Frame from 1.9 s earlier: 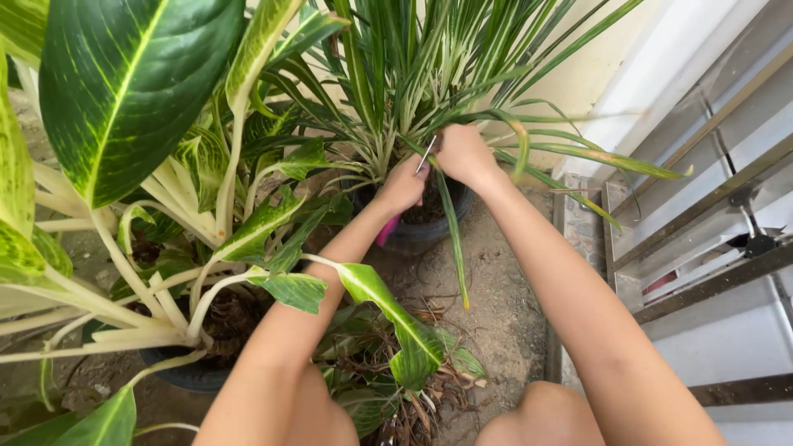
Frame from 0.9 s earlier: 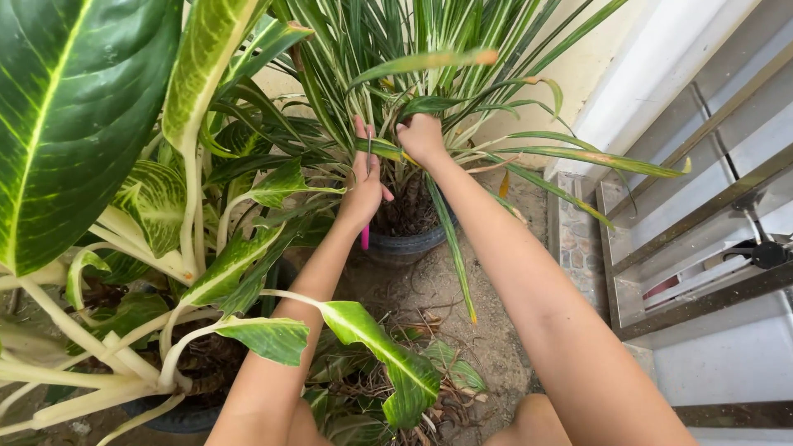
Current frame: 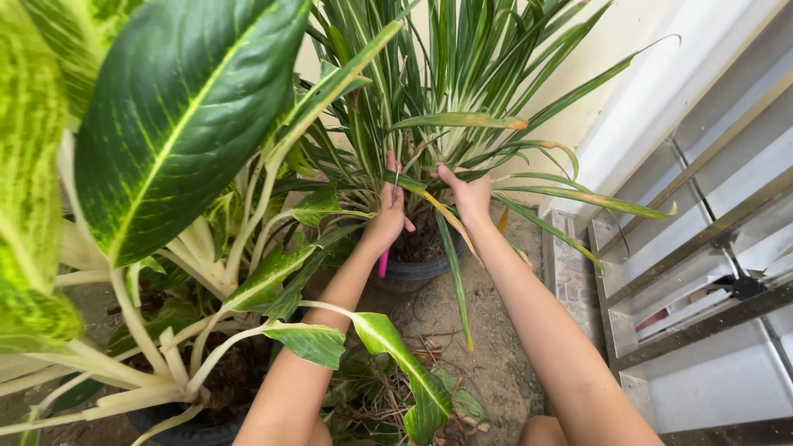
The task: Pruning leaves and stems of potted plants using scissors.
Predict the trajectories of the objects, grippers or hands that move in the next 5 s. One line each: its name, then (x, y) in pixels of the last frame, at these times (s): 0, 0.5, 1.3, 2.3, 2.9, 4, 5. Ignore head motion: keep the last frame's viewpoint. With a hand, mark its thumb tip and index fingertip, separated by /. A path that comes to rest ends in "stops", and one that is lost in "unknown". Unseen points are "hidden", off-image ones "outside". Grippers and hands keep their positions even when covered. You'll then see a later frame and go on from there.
pink-handled scissors: (388, 235) (387, 236) (387, 236) (387, 239) (388, 247) (428, 374) (362, 300)
potted plant with long narrow leaves: (419, 192) (419, 192) (419, 192) (419, 192) (419, 192) (419, 192) (401, 216)
short tan dried leaf piece: hidden hidden hidden (447, 104) (512, 244) hidden hidden
left hand: (400, 187)/(386, 152) (404, 187)/(391, 151) (404, 189)/(392, 151) (402, 192)/(390, 154) (405, 197)/(397, 155) (403, 322)/(412, 321) (354, 265)/(355, 261)
right hand: (443, 166)/(439, 165) (431, 190)/(428, 197) (439, 140)/(428, 121) (442, 126)/(442, 116) (505, 255)/(494, 249) (452, 258)/(454, 276) (435, 274)/(435, 260)

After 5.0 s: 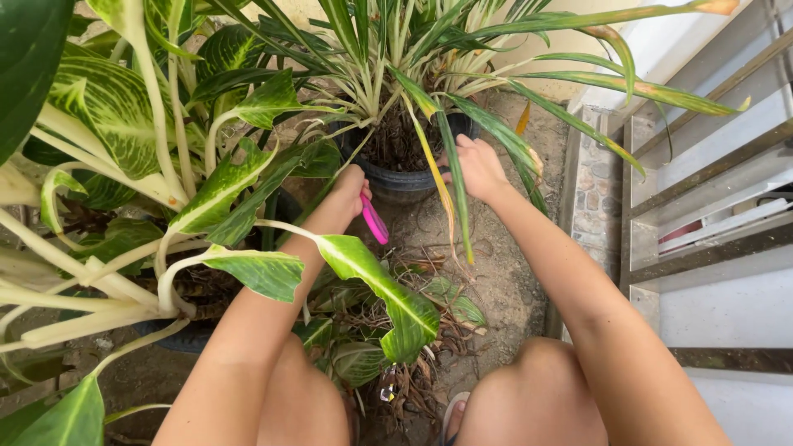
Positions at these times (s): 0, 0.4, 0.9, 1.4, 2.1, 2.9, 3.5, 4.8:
pink-handled scissors: (368, 211) (354, 204) (316, 218) hidden hidden hidden (463, 174) (425, 252)
potted plant with long narrow leaves: (400, 114) (406, 103) (386, 82) (378, 84) (364, 104) (364, 104) (369, 75) (353, 90)
left hand: (358, 175)/(360, 171) (347, 156)/(343, 148) (354, 176)/(356, 182) (351, 249)/(345, 254) (403, 248)/(403, 248) (460, 207)/(465, 197) (344, 148)/(355, 151) (372, 194)/(366, 207)
right hand: (444, 182)/(444, 168) (409, 179)/(412, 169) (374, 156)/(377, 147) (421, 142)/(414, 137) (391, 196)/(392, 165) (462, 259)/(489, 248) (461, 144)/(458, 153) (423, 196)/(409, 216)

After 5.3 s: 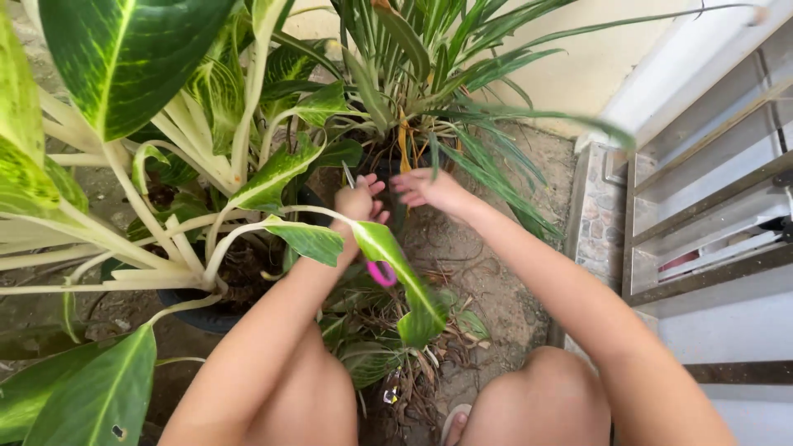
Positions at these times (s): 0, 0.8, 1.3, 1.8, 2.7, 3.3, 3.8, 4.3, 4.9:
pink-handled scissors: (372, 248) (359, 229) (371, 232) (402, 198) (423, 200) (479, 189) (445, 178) (433, 172) (432, 169)
orange withered leaf: (404, 149) (417, 163) (439, 153) (428, 195) (432, 181) (393, 139) (402, 149) (406, 209) (388, 210)
left hand: (362, 178)/(376, 179) (372, 167)/(364, 170) (387, 175)/(386, 176) (418, 158)/(413, 178) (411, 163)/(416, 162) (388, 138)/(385, 149) (390, 152)/(384, 158) (396, 143)/(390, 149) (402, 143)/(399, 145)
right hand: (406, 182)/(394, 179) (416, 142)/(428, 139) (449, 157)/(445, 158) (427, 186)/(421, 179) (438, 226)/(450, 205) (476, 175)/(470, 199) (442, 159)/(444, 192) (431, 147)/(432, 180) (421, 151)/(429, 179)

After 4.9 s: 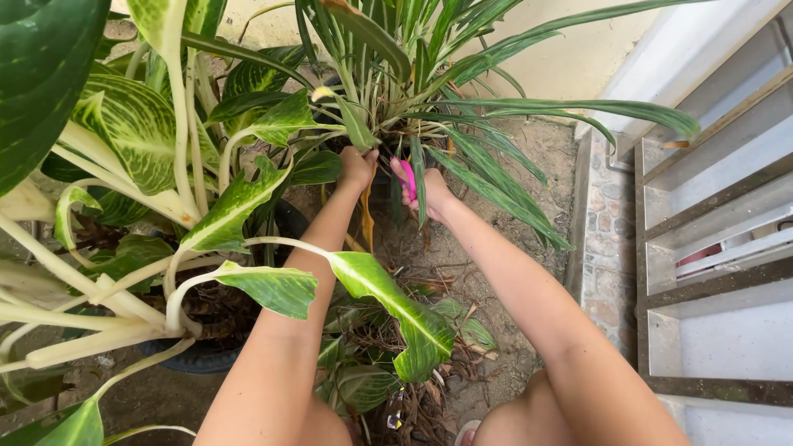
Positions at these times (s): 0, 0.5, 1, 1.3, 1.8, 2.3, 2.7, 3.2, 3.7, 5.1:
pink-handled scissors: (408, 178) (421, 186) (449, 189) (453, 189) (455, 187) (453, 195) (454, 189) (452, 192) (451, 185) (452, 192)
orange withered leaf: (367, 223) (364, 299) (382, 317) stops
left hand: (376, 149)/(374, 151) (389, 224)/(383, 221) (387, 244)/(383, 239) (365, 160)/(350, 155) (379, 217)/(374, 217) (345, 137)/(352, 144) (378, 220)/(372, 217) (371, 155)/(365, 148) (391, 209)/(391, 215) (355, 145)/(352, 145)
right hand: (394, 161)/(406, 188) (410, 171)/(428, 196) (438, 190)/(465, 204) (441, 193)/(470, 207) (441, 191)/(474, 204) (439, 200)/(472, 212) (440, 197)/(473, 208) (437, 196)/(469, 209) (436, 189)/(468, 201) (437, 197)/(468, 207)

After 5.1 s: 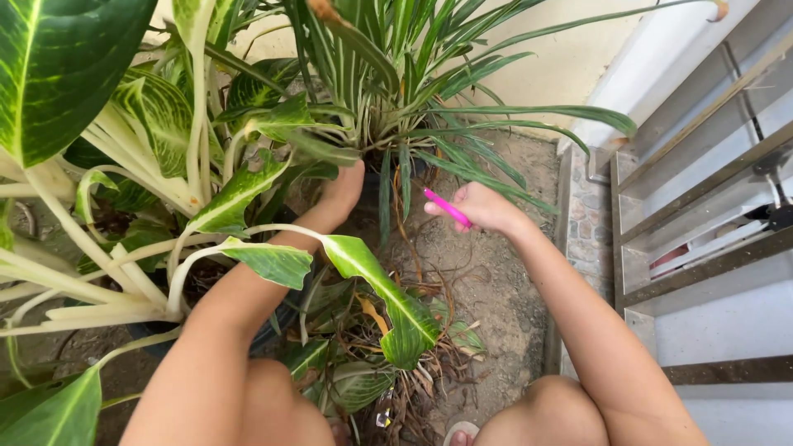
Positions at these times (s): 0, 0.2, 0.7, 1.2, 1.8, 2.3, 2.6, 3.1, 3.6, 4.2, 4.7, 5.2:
pink-handled scissors: (444, 206) (443, 207) (447, 207) (445, 211) (451, 212) (452, 212) (456, 206) (463, 207) (459, 205) (470, 207) (465, 210) (464, 210)
left hand: (355, 161)/(353, 161) (374, 201)/(368, 200) (389, 172)/(388, 167) (359, 150)/(362, 155) (396, 235)/(392, 232) (391, 151)/(390, 150) (374, 204)/(375, 202) (414, 239)/(412, 245) (402, 148)/(402, 155) (415, 253)/(411, 257) (402, 163)/(399, 168) (400, 255)/(397, 260)
right hand: (429, 210)/(458, 221) (429, 210)/(460, 220) (430, 211)/(461, 223) (430, 215)/(459, 226) (435, 217)/(466, 228) (436, 215)/(467, 228) (441, 207)/(469, 220) (447, 206)/(478, 224) (447, 206)/(476, 221) (453, 207)/(485, 225) (446, 211)/(478, 227) (446, 212)/(477, 225)

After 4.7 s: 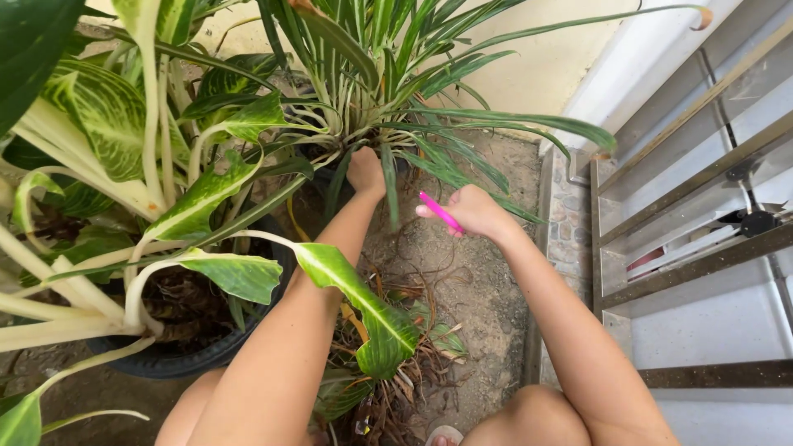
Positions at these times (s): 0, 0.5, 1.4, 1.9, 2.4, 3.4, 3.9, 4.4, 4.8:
pink-handled scissors: (439, 211) (437, 210) (428, 208) (378, 210) (353, 201) (439, 206) stops
long thin yellow leaf: (295, 219) (295, 219) (295, 219) hidden hidden (323, 352) (321, 341) stops
left hand: (377, 162)/(374, 168) (377, 257)/(374, 262) (354, 222)/(348, 224) (302, 167)/(304, 175) (310, 178)/(307, 180) (371, 351)/(372, 354) (359, 165)/(347, 151) (386, 147)/(378, 155) (368, 145)/(373, 153)
right hand: (419, 213)/(452, 228) (419, 213)/(451, 225) (410, 213)/(445, 223) (364, 191)/(380, 228) (337, 188)/(352, 213) (425, 209)/(456, 224) (427, 214)/(465, 229) (423, 210)/(454, 226) (422, 211)/(455, 228)

